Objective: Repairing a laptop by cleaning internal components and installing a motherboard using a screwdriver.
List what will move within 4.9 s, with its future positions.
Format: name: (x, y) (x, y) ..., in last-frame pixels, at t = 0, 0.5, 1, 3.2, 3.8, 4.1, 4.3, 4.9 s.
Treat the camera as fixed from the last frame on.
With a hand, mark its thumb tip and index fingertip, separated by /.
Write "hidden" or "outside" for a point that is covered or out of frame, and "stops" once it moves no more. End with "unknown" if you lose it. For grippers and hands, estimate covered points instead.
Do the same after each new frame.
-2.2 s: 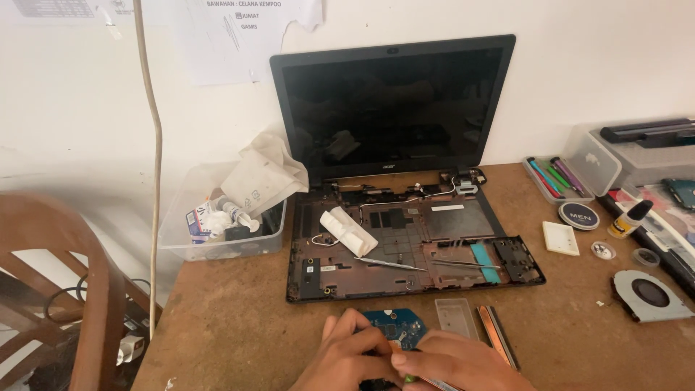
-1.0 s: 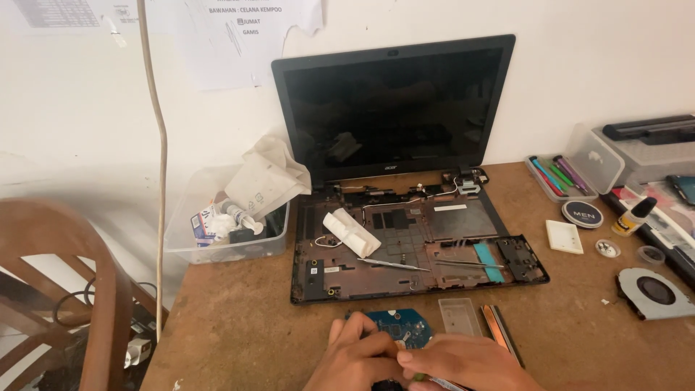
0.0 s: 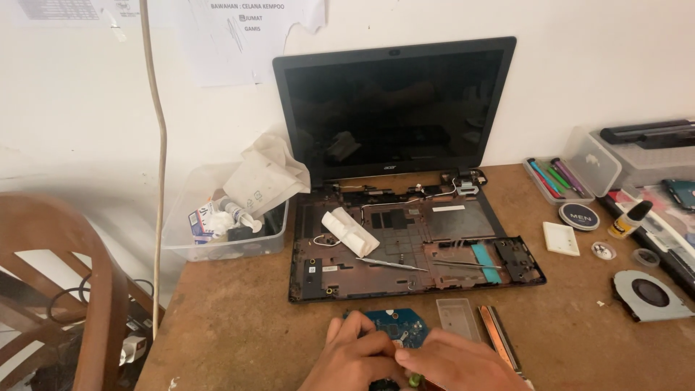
green precision screwdriver: (416, 379) (412, 383) (411, 377) hidden (486, 290) (492, 287) (484, 286) (492, 290)
left hand: (417, 390)/(413, 376) outside/(408, 375) (415, 390)/(409, 375) (415, 365)/(399, 374) outside/(413, 386) (418, 390)/(415, 383) (415, 383)/(412, 376) (418, 373)/(410, 355)
right hand: outside/(393, 339) (404, 389)/(394, 351) (399, 388)/(389, 344) (412, 357)/(404, 336) (462, 323)/(479, 257) (478, 308)/(495, 249) (470, 309)/(487, 251) (478, 306)/(500, 249)

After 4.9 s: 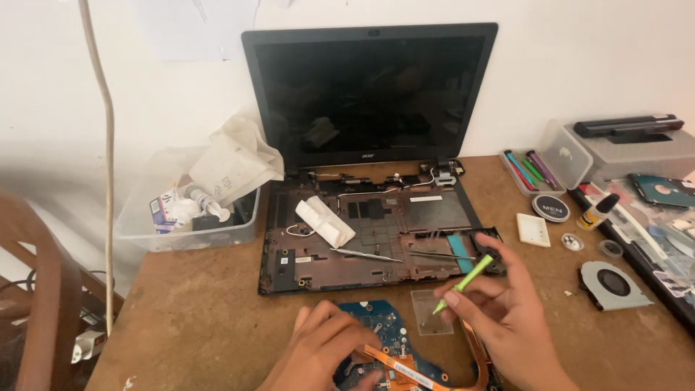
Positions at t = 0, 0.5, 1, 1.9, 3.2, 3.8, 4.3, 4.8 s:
green precision screwdriver: (465, 282) (424, 316) (422, 317) (463, 290) (473, 306) (444, 368) stops
left hand: (388, 368)/(381, 350) (390, 371)/(381, 351) (384, 365)/(380, 357) (379, 350)/(375, 344) (394, 309)/(387, 321) (400, 375)/outside (396, 379)/(384, 383) outside/(386, 389)
right hand: (451, 299)/(474, 241) (418, 327)/(428, 275) (414, 327)/(426, 275) (452, 306)/(476, 252) (454, 330)/(494, 263) (442, 369)/(436, 358) (435, 376)/(434, 356) (445, 373)/(427, 358)

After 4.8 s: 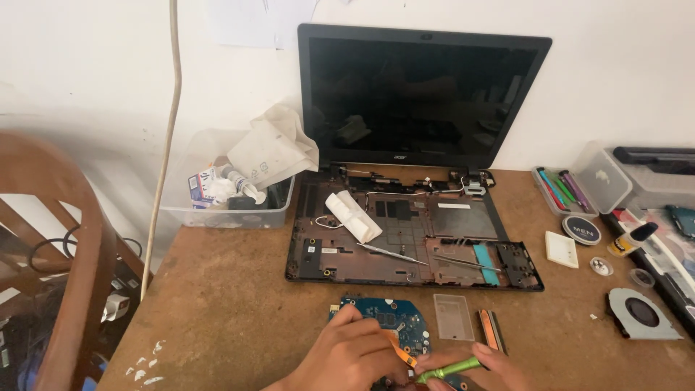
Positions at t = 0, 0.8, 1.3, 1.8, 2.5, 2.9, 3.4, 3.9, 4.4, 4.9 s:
green precision screwdriver: (450, 369) (437, 375) (417, 384) outside (450, 331) (443, 329) (440, 333) stops
left hand: (418, 380)/(403, 376) (417, 373)/(400, 377) (407, 364)/(389, 370) (415, 360)/(396, 365) (427, 350)/(422, 352) (411, 350)/(424, 355) (409, 349)/(426, 350) (434, 365)/(422, 330) (429, 368)/(418, 325) (429, 365)/(416, 329)
right hand: (451, 376)/(434, 359) (452, 356)/(417, 361) (445, 363)/(419, 357) (424, 374)/(405, 366) (438, 348)/(461, 302) (439, 349)/(448, 305) (438, 351)/(443, 310) (437, 353)/(440, 307) (443, 353)/(436, 314) (430, 350)/(431, 312)

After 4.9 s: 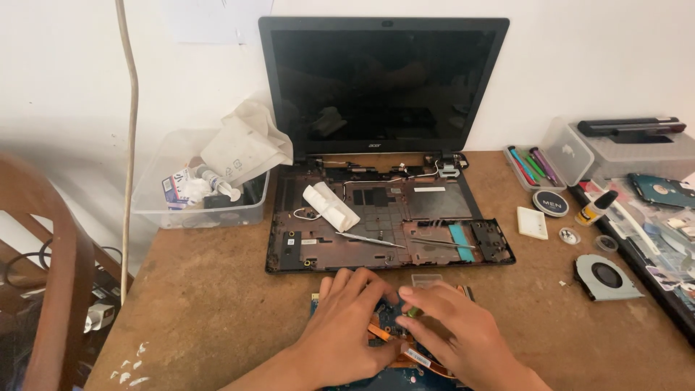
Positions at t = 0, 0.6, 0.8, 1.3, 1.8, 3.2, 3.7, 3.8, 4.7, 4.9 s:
green precision screwdriver: (414, 312) (418, 307) (415, 307) (421, 310) (415, 309) (414, 307) (411, 311) (414, 310) (399, 326) (395, 332)
left hand: (406, 341)/(394, 309) (404, 345)/(393, 311) (408, 342)/(393, 312) (406, 345)/(395, 312) (408, 341)/(394, 314) (410, 339)/(395, 313) (403, 340)/(394, 313) (404, 338)/(393, 313) (353, 301)/(381, 302) (354, 301)/(382, 303)
right hand: (407, 327)/(405, 290) (416, 326)/(411, 289) (410, 324)/(407, 282) (409, 322)/(412, 283) (406, 323)/(404, 279) (410, 325)/(405, 278) (403, 320)/(407, 285) (403, 319)/(407, 284) (394, 345)/(393, 291) (393, 348)/(388, 294)

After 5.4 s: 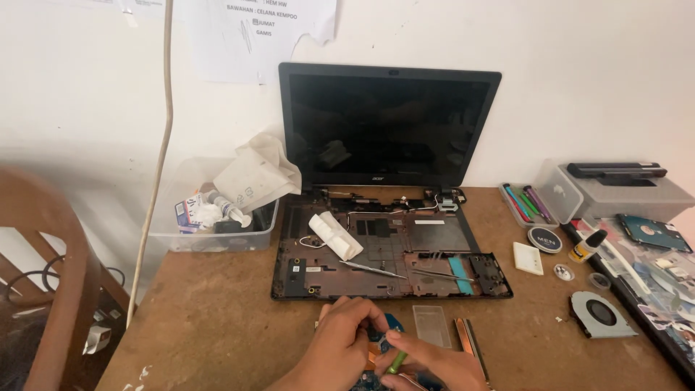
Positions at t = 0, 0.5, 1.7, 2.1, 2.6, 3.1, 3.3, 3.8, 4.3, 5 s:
green precision screwdriver: (396, 362) (395, 373) (418, 336) (379, 332) (374, 345) (369, 357) (369, 356) (367, 358) (371, 356) (362, 358)
left hand: (353, 338)/(383, 334) (358, 330)/(384, 333) (354, 316)/(370, 312) (340, 300)/(353, 304) (340, 300)/(355, 306) stops
right hand: (390, 378)/(387, 325) outside/(384, 342) (395, 340)/(407, 319) (365, 355)/(374, 296) (362, 364)/(370, 306) (360, 378)/(363, 321) (361, 378)/(366, 320) (363, 382)/(361, 326) (366, 375)/(370, 317) (356, 375)/(361, 316)

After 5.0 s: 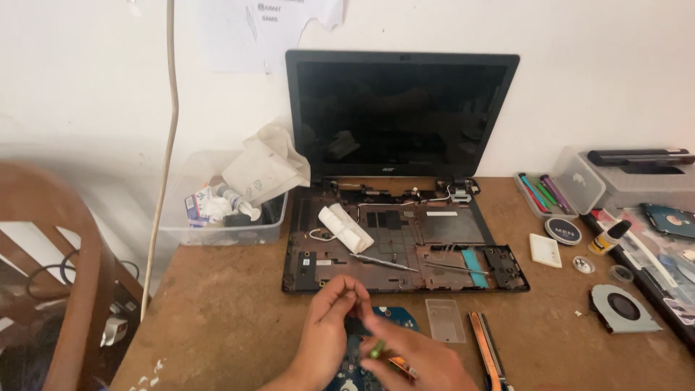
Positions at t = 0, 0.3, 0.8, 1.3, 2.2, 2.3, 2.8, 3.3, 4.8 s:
green precision screwdriver: (376, 350) (427, 296) (417, 301) (406, 307) (490, 300) (483, 303) (486, 301) (461, 325) (456, 337)
left hand: (354, 295)/(367, 301) (371, 303)/(385, 314) (378, 310)/(392, 322) (376, 308)/(392, 319) (377, 317)/(393, 321) (378, 318)/(394, 321) (382, 324)/(396, 323) (432, 363)/(419, 349) (426, 360)/(404, 366)
right hand: (370, 367)/(375, 308) (412, 319)/(424, 262) (406, 321)/(411, 271) (396, 324)/(398, 282) (475, 309)/(497, 261) (469, 313)/(485, 265) (470, 313)/(493, 260) (443, 331)/(477, 278) (437, 345)/(467, 298)

